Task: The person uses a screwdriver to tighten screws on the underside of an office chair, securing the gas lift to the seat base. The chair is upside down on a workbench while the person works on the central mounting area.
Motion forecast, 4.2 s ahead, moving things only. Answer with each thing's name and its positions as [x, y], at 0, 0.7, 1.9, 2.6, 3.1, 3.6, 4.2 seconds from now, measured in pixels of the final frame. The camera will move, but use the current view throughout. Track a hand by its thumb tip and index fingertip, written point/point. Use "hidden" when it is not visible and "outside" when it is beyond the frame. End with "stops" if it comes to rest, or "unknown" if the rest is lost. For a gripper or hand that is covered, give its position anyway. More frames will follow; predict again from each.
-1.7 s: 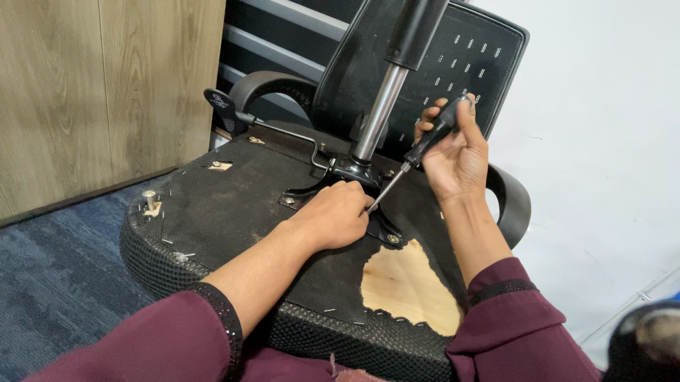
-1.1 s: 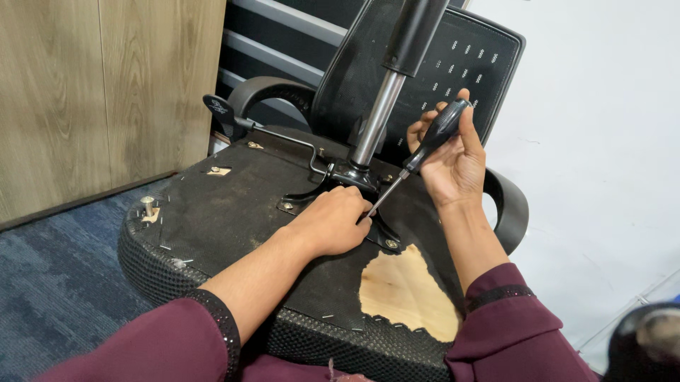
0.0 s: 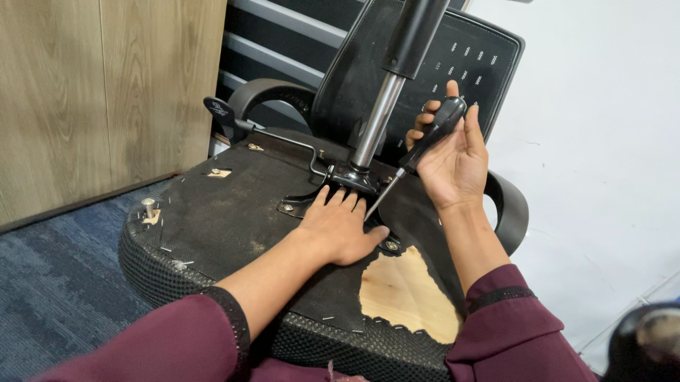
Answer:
left hand: [387, 230]/[360, 194] [393, 231]/[350, 194] [410, 252]/[393, 215] [403, 242]/[381, 204] stops
right hand: [474, 107]/[454, 82] [466, 114]/[458, 101] [456, 117]/[434, 99] [455, 120]/[439, 100] [462, 116]/[434, 96] [470, 107]/[450, 99] [460, 113]/[454, 105]

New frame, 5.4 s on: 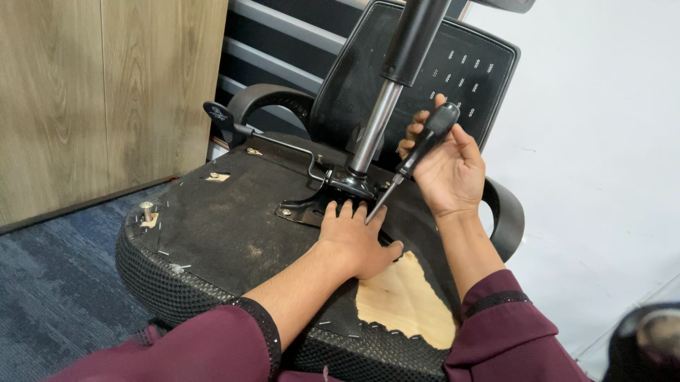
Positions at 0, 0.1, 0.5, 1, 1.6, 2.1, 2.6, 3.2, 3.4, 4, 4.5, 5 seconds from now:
black-handled screwdriver: [413, 159] [413, 159] [416, 165] [422, 170] [421, 170] [425, 173] [421, 170] [421, 169] [421, 169] [420, 171] [417, 168] [415, 165]
right hand: [456, 124]/[440, 93] [455, 128]/[445, 100] [461, 128]/[453, 106] [471, 133]/[475, 117] [472, 136]/[473, 118] [500, 126]/[464, 119] [470, 131]/[456, 120] [473, 133]/[466, 114] [476, 126]/[462, 104] [472, 126]/[460, 111] [462, 134]/[455, 121] [463, 132]/[451, 104]

